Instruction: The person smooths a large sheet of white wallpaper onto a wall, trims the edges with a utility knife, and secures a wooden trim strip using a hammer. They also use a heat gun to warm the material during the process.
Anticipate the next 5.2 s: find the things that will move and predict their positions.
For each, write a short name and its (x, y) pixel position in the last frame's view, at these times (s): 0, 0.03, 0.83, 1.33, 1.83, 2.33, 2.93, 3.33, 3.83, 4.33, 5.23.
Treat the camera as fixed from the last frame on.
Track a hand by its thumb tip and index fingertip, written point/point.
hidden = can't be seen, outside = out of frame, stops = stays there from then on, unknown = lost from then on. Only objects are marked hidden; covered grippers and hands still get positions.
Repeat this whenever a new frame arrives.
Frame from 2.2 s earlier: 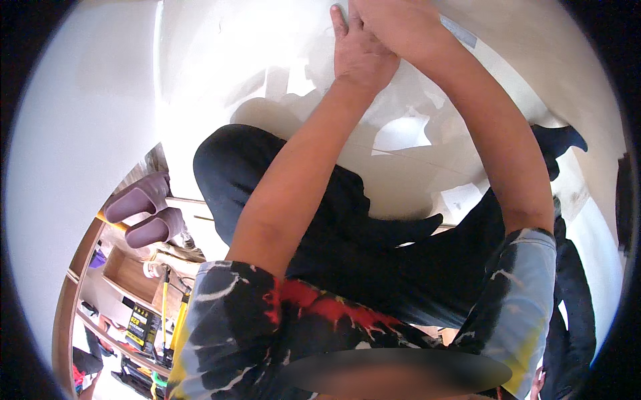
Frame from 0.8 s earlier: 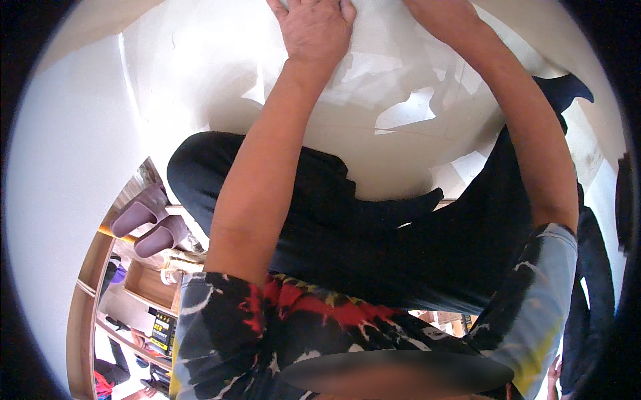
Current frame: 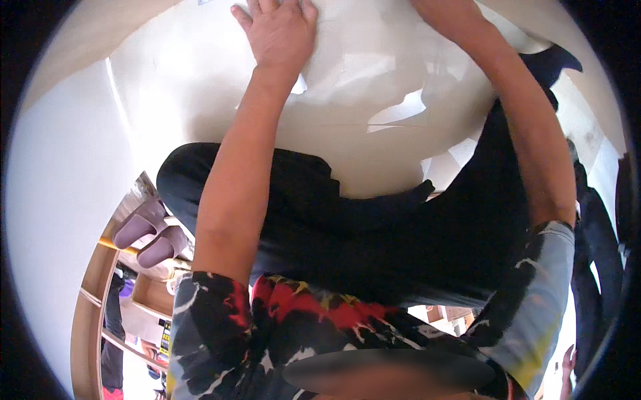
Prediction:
steel ruler: (206, 2) (208, 1) outside outside outside outside outside outside hidden hidden hidden
yellow and black utility knife: hidden hidden outside outside (386, 4) outside hidden hidden hidden hidden outside
left hand: (304, 1)/outside (303, 2)/outside outside outside outside outside outside outside outside outside outside
right hand: outside outside (366, 6)/outside (395, 2)/outside (392, 8)/outside outside outside outside outside outside outside

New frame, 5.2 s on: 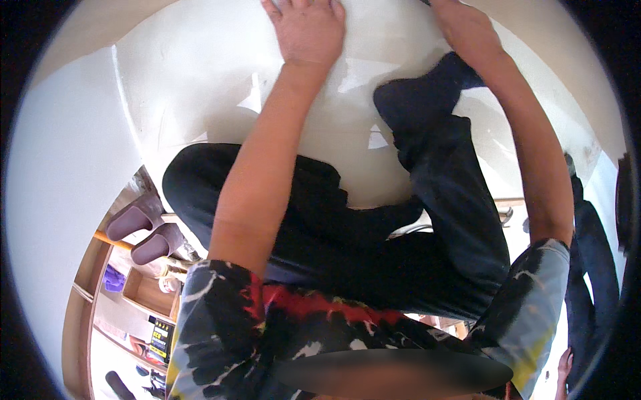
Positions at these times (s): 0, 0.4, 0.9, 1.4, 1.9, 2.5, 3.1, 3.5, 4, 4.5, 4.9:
yellow and black utility knife: (428, 2) outside outside outside outside outside outside (428, 1) outside outside outside
right hand: (442, 11)/(440, 2) outside outside outside (411, 8)/(413, 2) outside outside (446, 17)/(441, 3) outside outside outside

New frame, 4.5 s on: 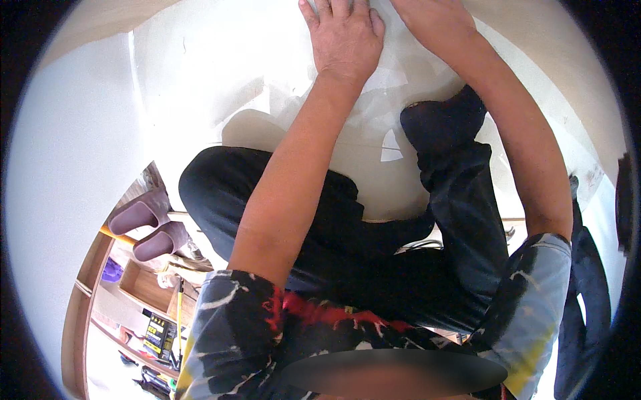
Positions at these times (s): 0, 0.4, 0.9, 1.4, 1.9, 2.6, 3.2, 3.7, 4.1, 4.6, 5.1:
steel ruler: hidden hidden outside (305, 43) (321, 46) (346, 80) (336, 106) (349, 113) (342, 173) stops
yellow and black utility knife: outside (413, 2) (415, 52) (506, 195) (490, 170) (473, 166) (471, 118) (463, 120) (453, 111) (452, 112) (405, 59)
left hand: (372, 12)/outside (368, 12)/outside (361, 16)/outside (318, 63)/(307, 32) (316, 61)/(312, 36) (313, 68)/(316, 63) (328, 99)/(341, 89) (339, 106)/(356, 98) (341, 27)/(328, 24) outside (297, 6)/(289, 10)
right hand: outside (426, 7)/outside (425, 64)/(431, 51) (496, 192)/(511, 183) (480, 175)/(493, 159) (473, 172)/(483, 160) (462, 113)/(470, 107) (454, 120)/(463, 114) (440, 99)/(448, 104) (437, 98)/(441, 111) (394, 60)/(408, 39)

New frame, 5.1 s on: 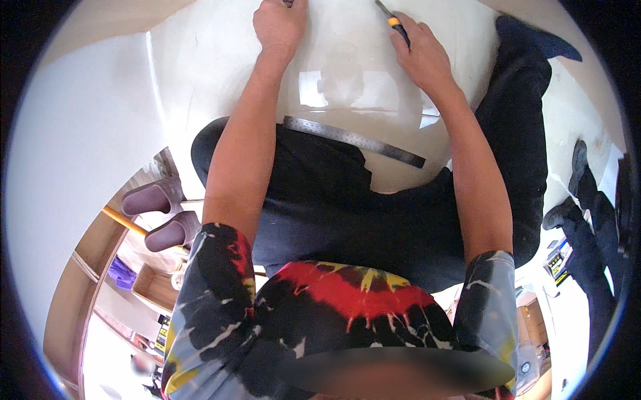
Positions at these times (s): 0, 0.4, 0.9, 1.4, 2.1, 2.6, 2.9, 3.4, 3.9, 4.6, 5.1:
yellow and black utility knife: (402, 33) hidden hidden hidden hidden hidden hidden hidden hidden outside hidden
left hand: outside/(292, 2) outside/(320, 5) outside outside outside outside outside outside outside outside/(400, 2) outside
right hand: (392, 34)/(402, 16) outside outside outside outside outside outside outside outside outside outside

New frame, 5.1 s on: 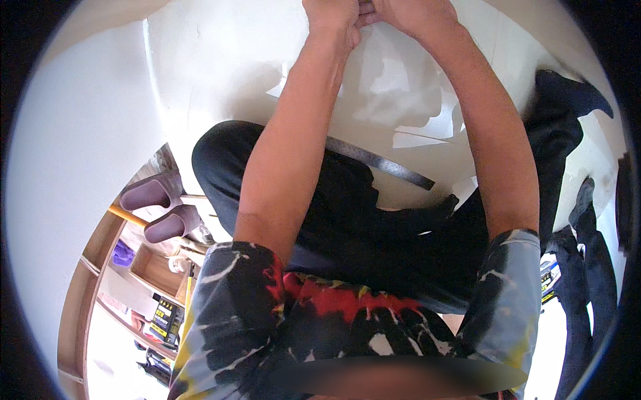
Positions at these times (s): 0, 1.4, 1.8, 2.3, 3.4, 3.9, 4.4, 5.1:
yellow and black utility knife: hidden (376, 14) hidden hidden (439, 13) hidden hidden (372, 30)
left hand: outside outside/(381, 10) outside outside outside/(421, 5) outside outside (285, 12)/(287, 13)
right hand: outside (385, 5)/outside outside outside (430, 10)/(425, 1) outside outside (361, 33)/(381, 18)

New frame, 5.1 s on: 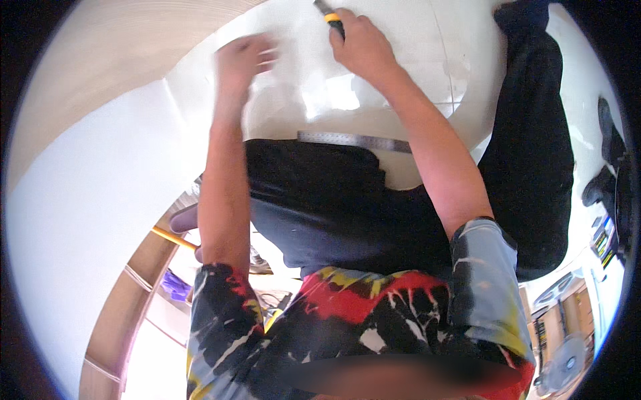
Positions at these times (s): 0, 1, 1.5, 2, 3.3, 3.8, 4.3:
yellow and black utility knife: (338, 28) (318, 14) (327, 13) (310, 18) (311, 10) (310, 10) (301, 12)
left hand: (258, 39)/(262, 40) (240, 133)/(225, 114) (229, 109)/(220, 89) (228, 109)/(220, 88) (221, 109)/(214, 88) (221, 110)/(219, 90) (223, 110)/(219, 91)
right hand: (328, 34)/(341, 15) outside/(325, 8) outside/(342, 4) (314, 1)/(326, 14) outside outside/(322, 3) outside/(315, 7)

